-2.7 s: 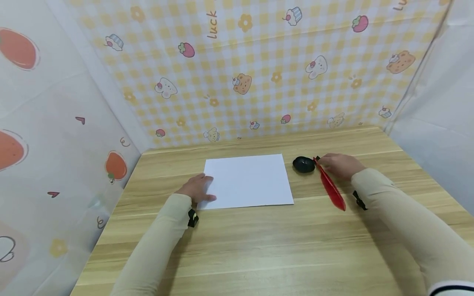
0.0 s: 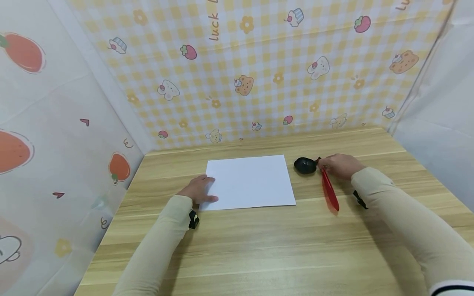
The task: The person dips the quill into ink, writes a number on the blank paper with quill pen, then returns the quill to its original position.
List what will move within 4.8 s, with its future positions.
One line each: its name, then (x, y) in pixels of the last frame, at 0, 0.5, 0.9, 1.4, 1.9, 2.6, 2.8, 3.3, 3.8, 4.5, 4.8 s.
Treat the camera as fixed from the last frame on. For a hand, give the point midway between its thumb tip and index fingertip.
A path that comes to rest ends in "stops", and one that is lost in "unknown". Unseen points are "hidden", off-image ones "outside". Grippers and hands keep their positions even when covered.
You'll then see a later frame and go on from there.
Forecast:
red feather quill pen: (328, 187) (327, 184) (325, 181) (322, 174) (322, 166) (331, 155) (333, 154) (339, 152) (348, 149) stops
right hand: (323, 171) (323, 170) (321, 167) (319, 164) (319, 160) (318, 157) (320, 156) stops

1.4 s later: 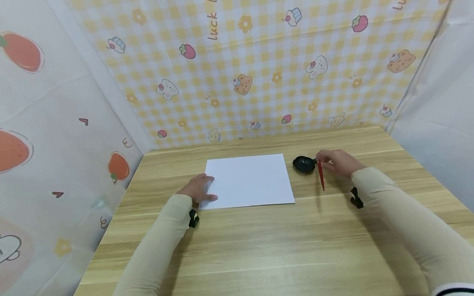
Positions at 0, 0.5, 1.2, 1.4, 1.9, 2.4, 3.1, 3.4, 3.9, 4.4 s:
red feather quill pen: (321, 173) (321, 165) (329, 153) (331, 152) (337, 151) (346, 147) (347, 144) (346, 144) (343, 145) (339, 143)
right hand: (318, 163) (318, 159) (317, 155) (318, 155) (320, 154) (321, 154) (321, 151) (319, 151) (317, 152) (315, 152)

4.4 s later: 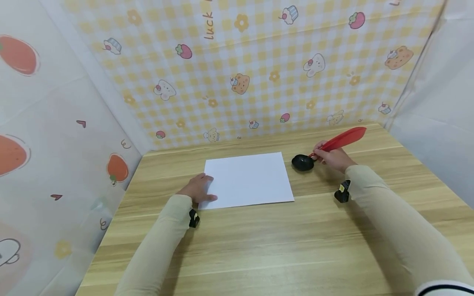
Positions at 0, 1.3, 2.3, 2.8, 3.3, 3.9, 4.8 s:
red feather quill pen: (337, 141) (322, 141) (314, 140) (315, 140) (316, 137) (307, 140) (292, 141)
right hand: (313, 151) (305, 154) (302, 155) (303, 155) (297, 151) (286, 152) (271, 151)

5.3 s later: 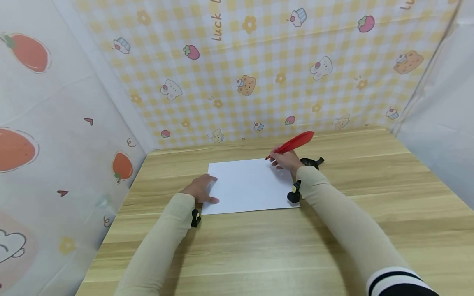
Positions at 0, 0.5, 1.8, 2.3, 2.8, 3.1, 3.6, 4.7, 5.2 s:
red feather quill pen: (290, 146) (280, 148) (264, 151) (263, 151) stops
right hand: (269, 154) (259, 157) (246, 159) (246, 159) (245, 159) (246, 160) (245, 162) (245, 163) (245, 166)

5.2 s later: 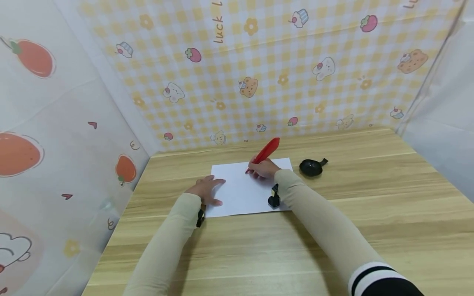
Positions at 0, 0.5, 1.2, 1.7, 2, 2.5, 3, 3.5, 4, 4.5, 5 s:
red feather quill pen: (263, 155) (263, 156) (262, 159) (263, 161) (264, 162) (264, 166) (264, 168) (264, 171) (265, 172) (266, 175) (268, 177)
right hand: (247, 168) (247, 170) (247, 174) (247, 177) (247, 179) (247, 182) (247, 185) (248, 188) (249, 192) (251, 196) (253, 199)

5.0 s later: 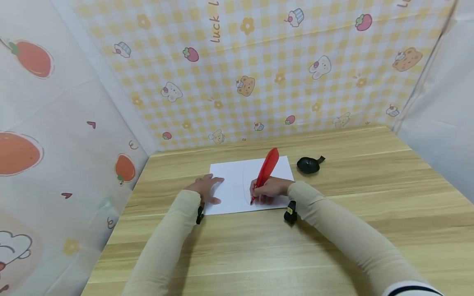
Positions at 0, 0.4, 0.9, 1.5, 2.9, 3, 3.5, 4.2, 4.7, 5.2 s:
red feather quill pen: (265, 174) (266, 174) (268, 171) (267, 169) (269, 159) (269, 158) (268, 157) (270, 157) (267, 159) (265, 160)
right hand: (251, 196) (253, 198) (257, 195) (258, 192) (259, 180) (259, 179) (257, 176) (256, 175) (253, 175) (250, 176)

